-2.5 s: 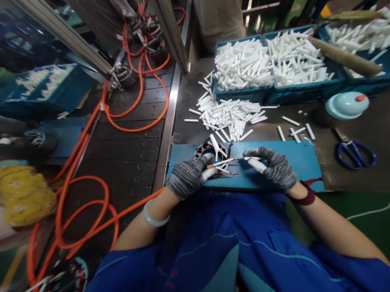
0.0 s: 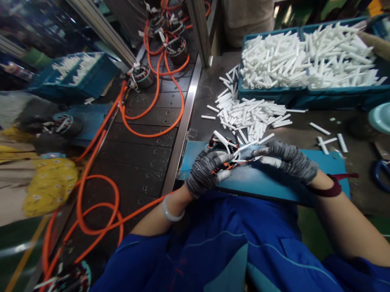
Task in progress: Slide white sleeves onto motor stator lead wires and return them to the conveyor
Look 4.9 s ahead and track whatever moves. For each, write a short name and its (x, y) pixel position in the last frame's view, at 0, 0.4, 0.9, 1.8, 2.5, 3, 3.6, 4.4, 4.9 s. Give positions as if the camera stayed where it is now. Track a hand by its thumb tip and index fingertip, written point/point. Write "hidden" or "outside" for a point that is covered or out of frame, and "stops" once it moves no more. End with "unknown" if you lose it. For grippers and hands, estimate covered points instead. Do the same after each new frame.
motor stator with orange cable: (222, 156) (221, 154) (219, 155) (220, 156) (219, 155) (216, 162) (112, 192) (90, 211) (90, 211)
motor stator with orange cable: (143, 76) (143, 76) (143, 76) (143, 76) (143, 76) (143, 76) (143, 76) (124, 90) (137, 106)
white sleeve: (247, 145) (247, 147) (247, 148) (247, 148) (246, 149) (239, 149) hidden hidden hidden
white sleeve: (241, 161) (247, 163) (238, 170) (243, 168) (238, 168) (241, 171) hidden hidden hidden
left hand: (231, 171)/(233, 156) (233, 171)/(237, 159) (233, 168)/(237, 158) (231, 165)/(236, 159) (230, 168)/(237, 160) (222, 180)/(221, 168) (131, 187)/(115, 187) (153, 99)/(132, 88) unknown
right hand: (262, 160)/(252, 156) (260, 163)/(253, 159) (242, 176)/(237, 183) (243, 160)/(238, 178) (239, 161)/(233, 178) (269, 177)/(264, 172) (269, 180)/(264, 173) (265, 183)/(258, 178) (263, 183)/(258, 177)

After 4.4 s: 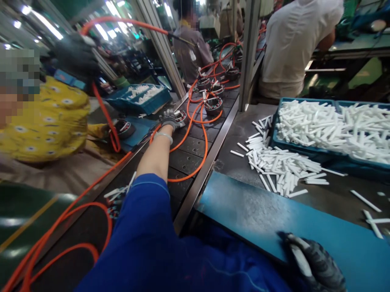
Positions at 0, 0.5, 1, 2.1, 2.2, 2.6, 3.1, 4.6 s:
motor stator with orange cable: (177, 119) (185, 134) (199, 161) (254, 209) (254, 209) (257, 210) (259, 210) (248, 206)
right hand: (296, 248)/(286, 238) (293, 246)/(287, 236) (291, 243)/(285, 231) (272, 217)/(255, 202) (271, 216)/(254, 202) (261, 218)/(258, 216) (264, 214)/(258, 210) (278, 224)/(271, 211)

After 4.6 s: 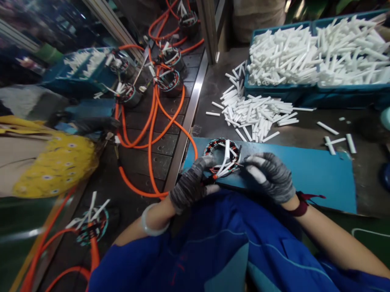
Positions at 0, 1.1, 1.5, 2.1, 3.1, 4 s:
white sleeve: (337, 140) (337, 140) (337, 140) hidden (260, 168) (239, 178)
left hand: (220, 186)/(219, 165) (217, 170)/(219, 166) (218, 170)/(222, 162) (228, 175)/(226, 168) (225, 171)/(226, 167) (225, 178)/(231, 174)
right hand: (249, 166)/(244, 158) (244, 163)/(239, 156) (277, 142)/(274, 136) (338, 141)/(344, 152) (257, 171)/(256, 165) (239, 175)/(236, 183)

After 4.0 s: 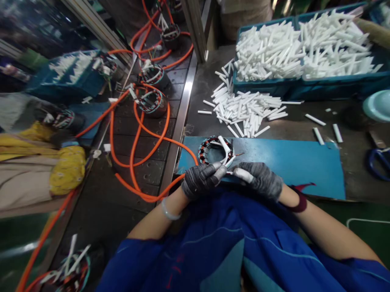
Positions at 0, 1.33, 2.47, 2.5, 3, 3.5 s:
motor stator with orange cable: (215, 155) (214, 151) (213, 153) (213, 153) (182, 166) (88, 201)
white sleeve: (232, 173) (234, 161) (226, 166) (226, 166) hidden hidden
white sleeve: (319, 136) (243, 149) (230, 155) (230, 155) hidden hidden
left hand: (219, 174)/(225, 170) (214, 171)/(224, 161) (218, 172)/(219, 159) (220, 173)/(217, 158) (198, 177)/(192, 167) (120, 194)/(103, 199)
right hand: (232, 170)/(230, 179) (242, 153)/(238, 149) (235, 156)/(230, 149) (236, 157)/(231, 147) (257, 160)/(252, 155) (257, 161)/(252, 156)

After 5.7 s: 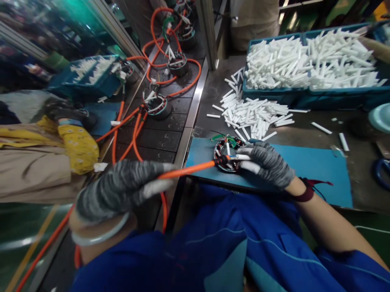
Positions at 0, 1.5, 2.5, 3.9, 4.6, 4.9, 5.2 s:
white sleeve: (344, 142) (344, 142) (344, 142) (344, 142) (340, 138) (305, 144) (269, 150)
left hand: (165, 170)/(170, 157) (227, 151)/(227, 156) (240, 160)/(233, 138) (223, 164)/(228, 162) (225, 169)/(232, 161) (219, 168)/(235, 161) (217, 168)/(234, 160)
right hand: (242, 163)/(235, 150) (241, 152)/(230, 145) (247, 163)/(248, 154) (248, 163)/(243, 164) (328, 138)/(350, 139) (320, 138)/(328, 135) (267, 153)/(262, 148)

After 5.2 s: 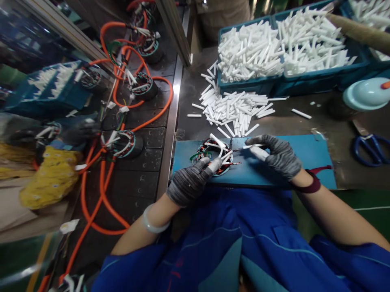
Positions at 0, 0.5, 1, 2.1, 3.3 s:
white sleeve: (251, 146) (236, 152) (228, 154) (237, 150) (236, 149)
white sleeve: (301, 114) (301, 114) (301, 114) hidden (231, 165)
left hand: (204, 171)/(220, 160) (211, 172)/(219, 160) (212, 170)/(221, 159) (220, 173)/(223, 165) (221, 172)/(222, 164)
right hand: (251, 149)/(246, 144) (236, 152)/(231, 154) (231, 148)/(243, 160) unknown

